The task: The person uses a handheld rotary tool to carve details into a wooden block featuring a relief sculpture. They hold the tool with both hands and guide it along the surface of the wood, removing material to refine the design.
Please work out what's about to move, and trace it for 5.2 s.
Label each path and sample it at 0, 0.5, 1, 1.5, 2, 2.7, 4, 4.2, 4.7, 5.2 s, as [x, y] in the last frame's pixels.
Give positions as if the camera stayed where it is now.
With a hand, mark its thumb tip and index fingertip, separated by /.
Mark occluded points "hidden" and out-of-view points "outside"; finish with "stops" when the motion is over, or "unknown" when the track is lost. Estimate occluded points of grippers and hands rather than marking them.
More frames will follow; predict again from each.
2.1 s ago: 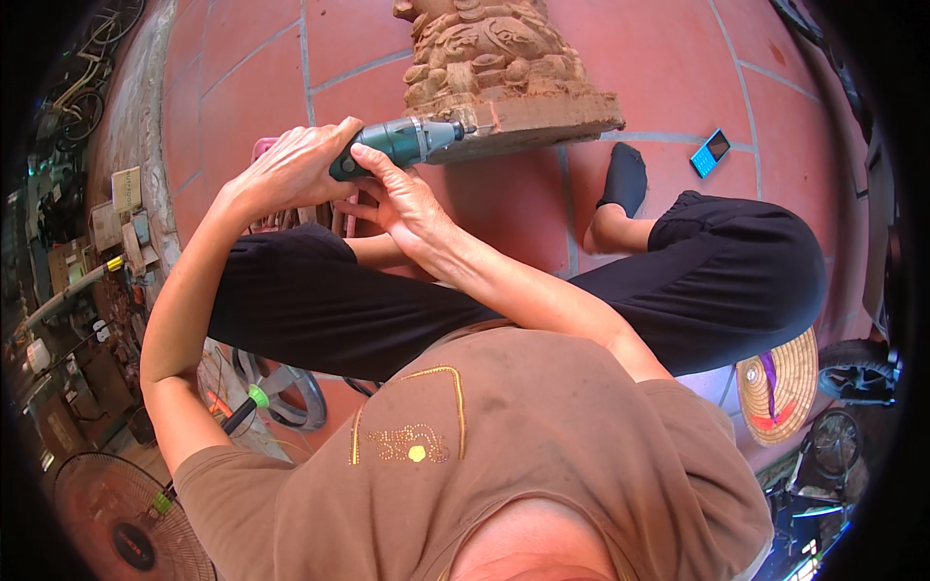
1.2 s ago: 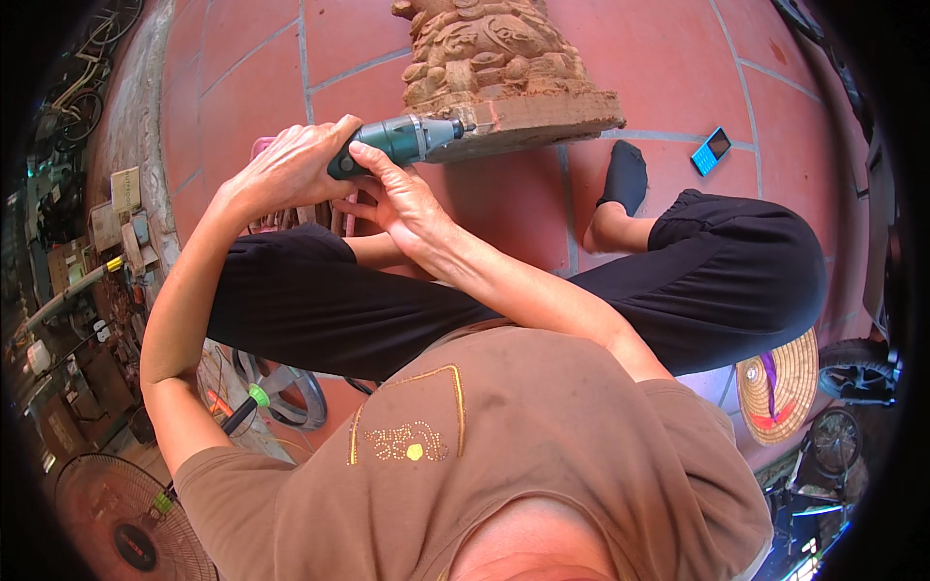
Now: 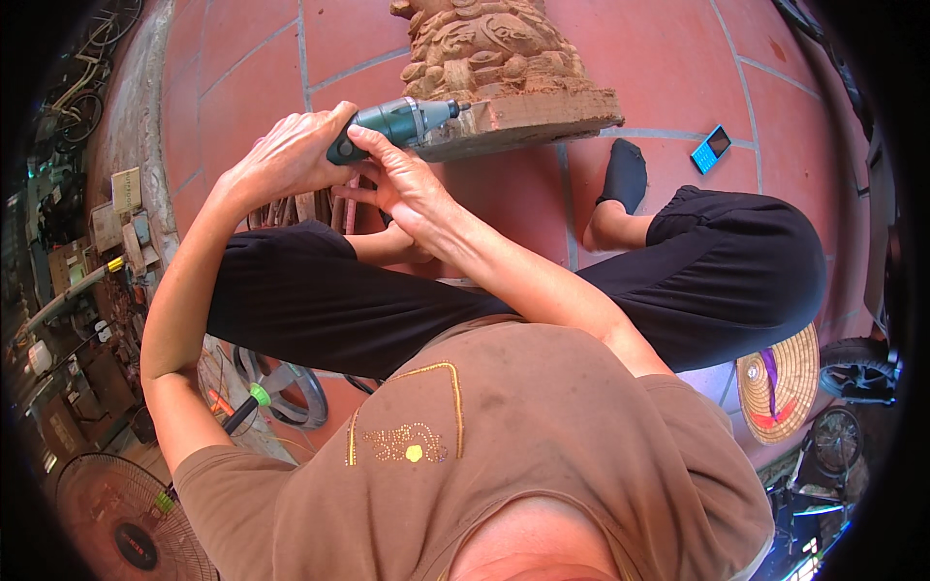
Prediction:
green rotary carving tool: [391, 126] [392, 136] [390, 131] [382, 105] [384, 77] [392, 64] [405, 64] [409, 63] [407, 64] [396, 67]
left hand: [349, 167]/[344, 121] [348, 175]/[346, 132] [342, 173]/[344, 124] [341, 151]/[328, 106] [346, 137]/[321, 90] [346, 125]/[340, 55] [354, 95]/[373, 38] [356, 90]/[377, 34] [347, 91]/[379, 37] [340, 98]/[367, 42]
right hand: [354, 133]/[352, 130] [357, 145]/[354, 140] [352, 141]/[352, 135] [350, 112]/[340, 111] [345, 81]/[340, 79] [351, 73]/[339, 71] [378, 55]/[362, 54] [381, 54]/[366, 53] [382, 52]/[367, 52] [372, 55]/[354, 57]

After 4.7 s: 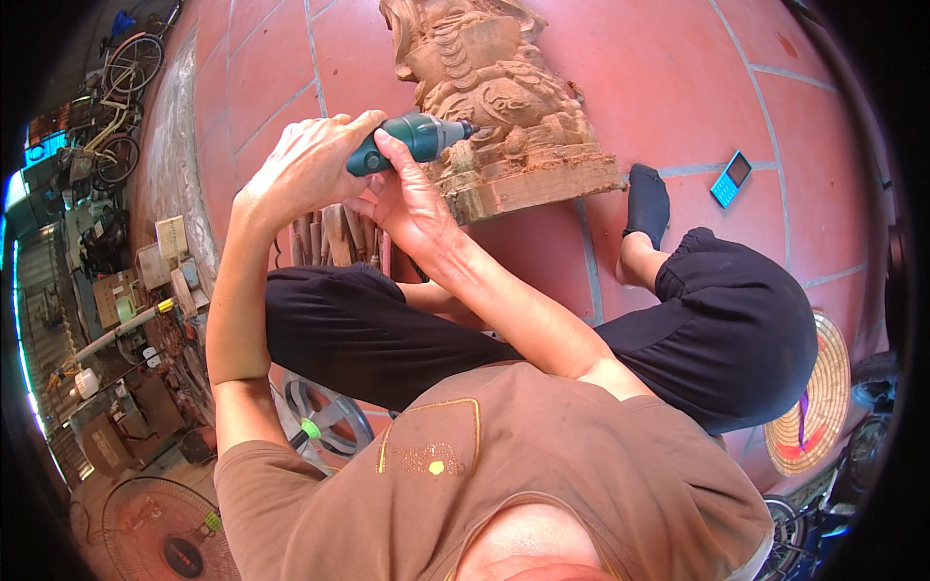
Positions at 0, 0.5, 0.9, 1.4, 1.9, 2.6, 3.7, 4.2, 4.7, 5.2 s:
green rotary carving tool: [408, 141] [398, 146] [393, 151] [388, 156] [392, 151] [414, 144] [391, 160] [389, 159] [415, 150] [427, 145]
left hand: [357, 175]/[377, 118] [351, 183]/[367, 124] [355, 195]/[358, 131] [340, 191]/[357, 135] [349, 187]/[359, 131] [361, 180]/[379, 121] [343, 196]/[357, 138] [344, 198]/[355, 138] [363, 185]/[378, 129] [375, 181]/[390, 125]
right hand: [380, 136]/[370, 132] [370, 141]/[359, 139] [367, 148]/[357, 143] [363, 154]/[357, 148] [364, 151]/[357, 147] [386, 138]/[374, 136] [364, 158]/[354, 154] [361, 160]/[354, 156] [386, 146]/[375, 144] [400, 139]/[385, 140]

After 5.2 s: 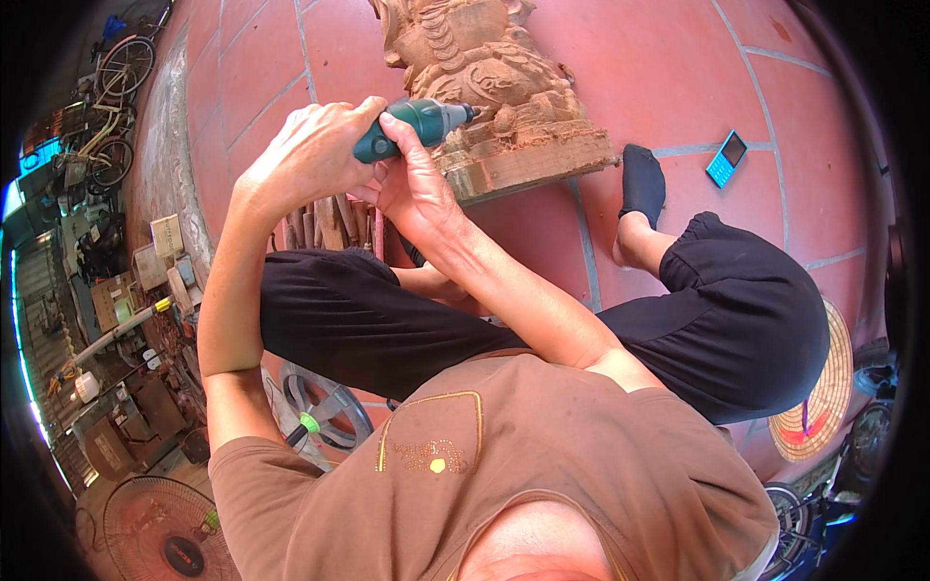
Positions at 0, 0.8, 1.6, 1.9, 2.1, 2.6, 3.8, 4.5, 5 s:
green rotary carving tool: [416, 125] [407, 137] [390, 144] [396, 140] [398, 138] [384, 148] [400, 154] [409, 141] [396, 147]
left hand: [363, 162]/[378, 106] [357, 177]/[370, 116] [346, 179]/[353, 127] [344, 182]/[362, 122] [347, 181]/[363, 120] [336, 184]/[352, 127] [349, 196]/[360, 135] [361, 186]/[370, 119] [347, 191]/[359, 129]
right hand: [387, 119]/[373, 121] [378, 130]/[367, 130] [362, 141]/[351, 143] [367, 135]/[358, 136] [368, 134]/[359, 135] [358, 143]/[349, 144] [378, 146]/[361, 146] [385, 134]/[370, 133] [374, 142]/[361, 143]

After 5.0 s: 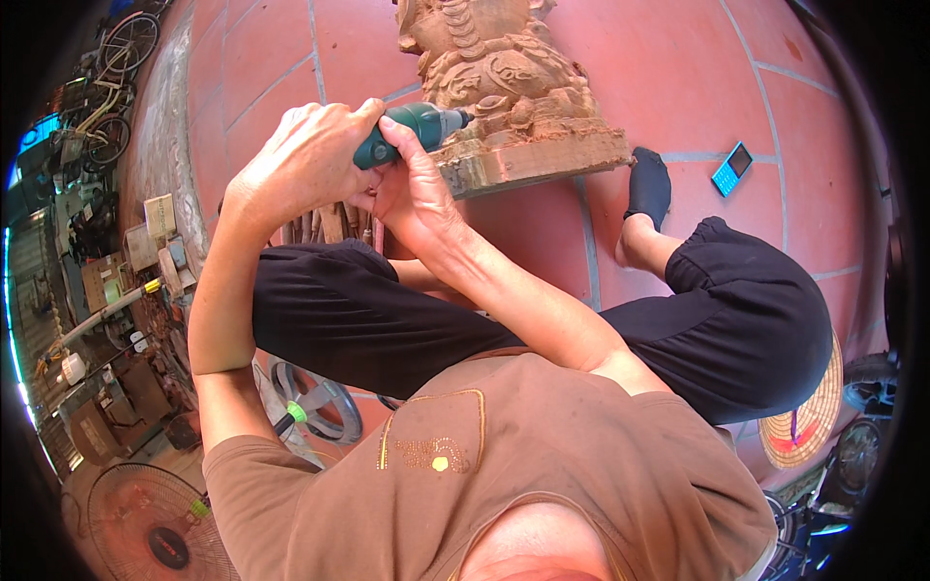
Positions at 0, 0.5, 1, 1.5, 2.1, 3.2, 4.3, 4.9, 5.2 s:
green rotary carving tool: [411, 131] [406, 132] [398, 129] [411, 125] [415, 127] [429, 130] [427, 144] [421, 144] [407, 146]
left hand: [357, 173]/[374, 109] [352, 172]/[367, 110] [347, 170]/[360, 108] [354, 164]/[373, 103] [362, 161]/[379, 103] [373, 168]/[393, 106] [374, 179]/[393, 118] [366, 181]/[386, 118] [352, 185]/[370, 119]
right hand: [390, 123]/[374, 124] [380, 126]/[370, 125] [371, 127]/[358, 126] [384, 121]/[372, 119] [389, 122]/[377, 121] [406, 122]/[389, 122] [404, 135]/[391, 135] [396, 137]/[380, 134] [384, 139]/[368, 139]

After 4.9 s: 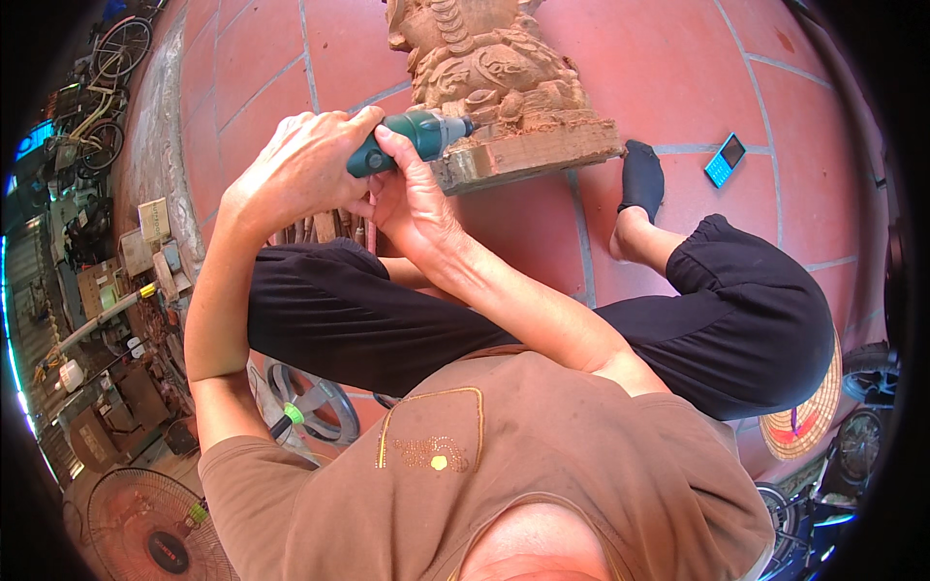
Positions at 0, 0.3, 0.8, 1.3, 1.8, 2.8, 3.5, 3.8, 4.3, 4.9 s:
green rotary carving tool: [410, 138] [396, 140] [407, 131] [399, 133] [392, 134] [393, 137] [392, 137] [391, 136] [386, 131] [387, 129]
left hand: [355, 176]/[375, 114] [341, 181]/[359, 115] [352, 166]/[375, 106] [345, 178]/[367, 110] [344, 192]/[360, 110] [342, 195]/[360, 112] [331, 177]/[356, 116] [332, 175]/[354, 115] [329, 165]/[350, 110] [330, 162]/[350, 109]
right hand: [385, 131]/[369, 129] [372, 134]/[357, 135] [381, 125]/[367, 124] [374, 127]/[360, 126] [367, 128]/[356, 125] [367, 130]/[353, 130] [368, 129]/[354, 128] [368, 127]/[354, 126] stops

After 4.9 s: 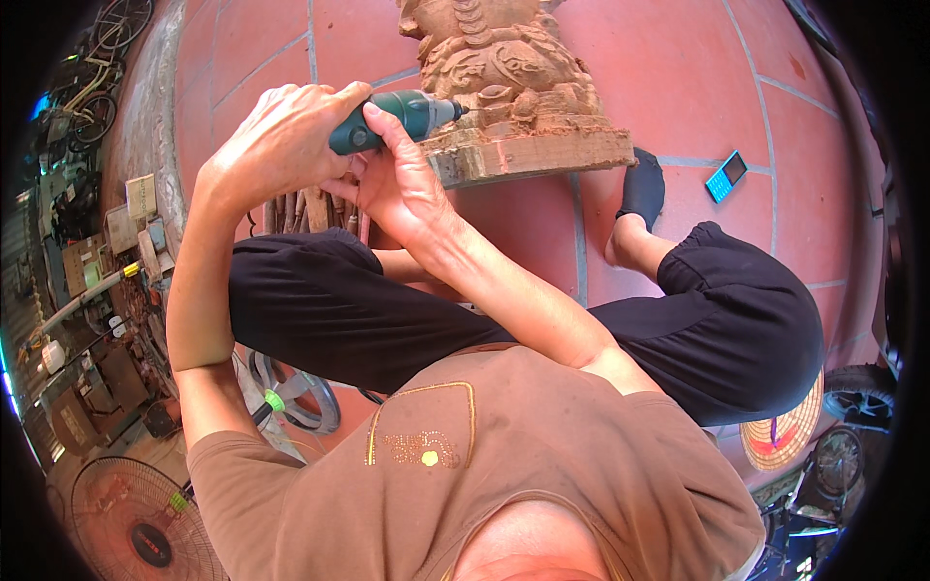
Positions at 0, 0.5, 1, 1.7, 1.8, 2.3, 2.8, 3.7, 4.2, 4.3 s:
green rotary carving tool: [395, 118] [395, 118] [398, 124] [427, 109] [433, 109] [445, 106] [437, 115] [440, 94] [449, 92] [448, 95]
left hand: [332, 149]/[357, 93] [331, 150]/[359, 92] [335, 154]/[362, 95] [362, 152]/[392, 78] [370, 149]/[401, 78] [384, 134]/[414, 74] [378, 155]/[410, 84] [384, 127]/[402, 71] [384, 116]/[410, 67] [386, 119]/[414, 67]
right hand: [372, 109]/[354, 107] [373, 111]/[354, 109] [373, 114]/[356, 112] [399, 100]/[382, 99] [407, 98]/[389, 97] [425, 93]/[402, 92] [415, 103]/[395, 100] [417, 80]/[396, 83] [432, 76]/[405, 79] [431, 79]/[403, 81]

